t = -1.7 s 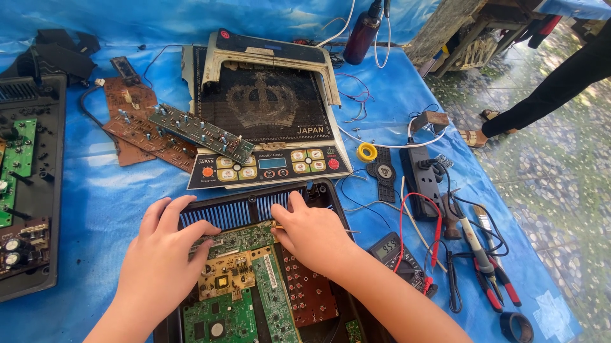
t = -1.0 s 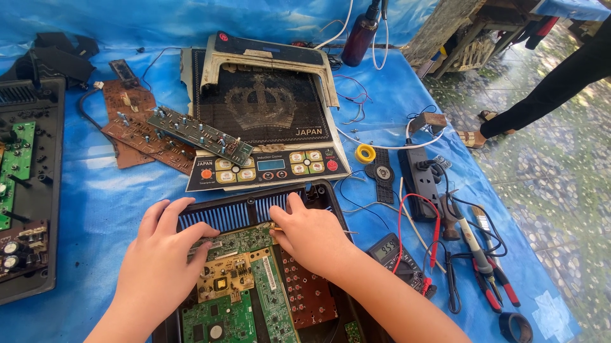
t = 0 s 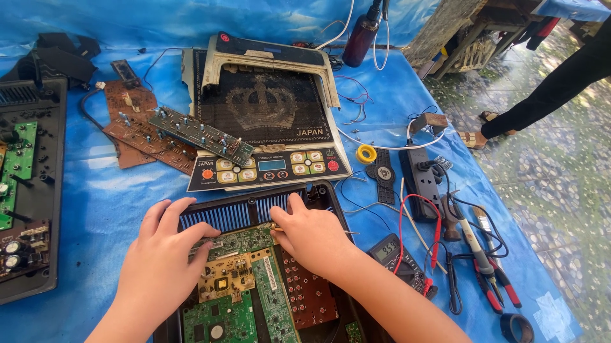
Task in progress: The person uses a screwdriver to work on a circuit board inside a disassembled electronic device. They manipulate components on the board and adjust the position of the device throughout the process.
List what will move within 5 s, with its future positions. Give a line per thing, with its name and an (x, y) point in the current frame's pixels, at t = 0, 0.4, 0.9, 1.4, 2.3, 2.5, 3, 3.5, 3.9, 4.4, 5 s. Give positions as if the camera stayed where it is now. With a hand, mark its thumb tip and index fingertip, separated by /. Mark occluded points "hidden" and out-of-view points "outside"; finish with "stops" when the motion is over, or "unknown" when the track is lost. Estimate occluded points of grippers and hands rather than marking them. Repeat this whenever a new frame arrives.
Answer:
slim screwdriver with gold cap: (311, 230) (311, 230) (311, 230) (310, 230) (311, 230) (311, 230) (312, 230) (324, 239) (328, 260) (329, 264) (326, 268)
right hand: (273, 231)/(282, 221) (273, 230)/(283, 222) (273, 231)/(283, 222) (274, 231)/(284, 223) (273, 230)/(283, 222) (273, 230)/(283, 222) (272, 230)/(284, 223) (283, 246)/(296, 236) (295, 277)/(296, 263) (294, 293)/(297, 271) (313, 286)/(308, 288)

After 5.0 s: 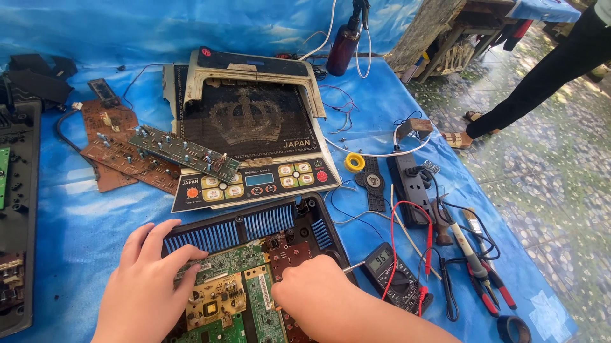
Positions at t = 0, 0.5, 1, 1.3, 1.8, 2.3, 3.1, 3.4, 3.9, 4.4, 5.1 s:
slim screwdriver with gold cap: (320, 283) (316, 285) (315, 285) (315, 286) (314, 285) (315, 286) (316, 286) (315, 286) (316, 288) (316, 290) (314, 296)

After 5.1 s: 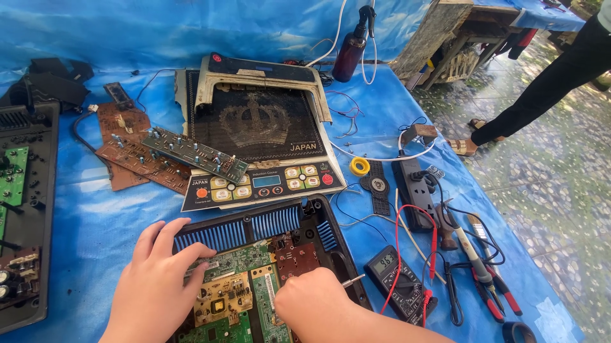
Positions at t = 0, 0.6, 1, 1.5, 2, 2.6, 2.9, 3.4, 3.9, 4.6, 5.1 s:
slim screwdriver with gold cap: (319, 296) (319, 296) (319, 297) (319, 295) (321, 293) (321, 295) (321, 296) (321, 296) (324, 294) (324, 294) (292, 283)
right hand: (308, 310)/(305, 317) (309, 310)/(308, 317) (306, 312)/(307, 319) (305, 313)/(304, 315) (312, 313)/(311, 319) (305, 312)/(307, 318) (303, 313)/(306, 318) (304, 316)/(304, 318) (311, 314)/(309, 318) (305, 313)/(307, 316) (287, 250)/(287, 283)

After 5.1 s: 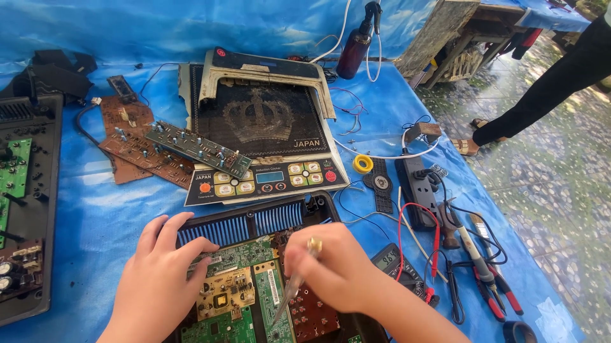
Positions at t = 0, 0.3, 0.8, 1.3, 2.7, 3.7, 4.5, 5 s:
slim screwdriver with gold cap: (296, 279) (307, 231) (292, 238) (290, 240) stops
right hand: (292, 246)/(291, 278) (308, 212)/(294, 235) (284, 225)/(280, 241) (275, 231)/(276, 246) (277, 233)/(282, 249) stops

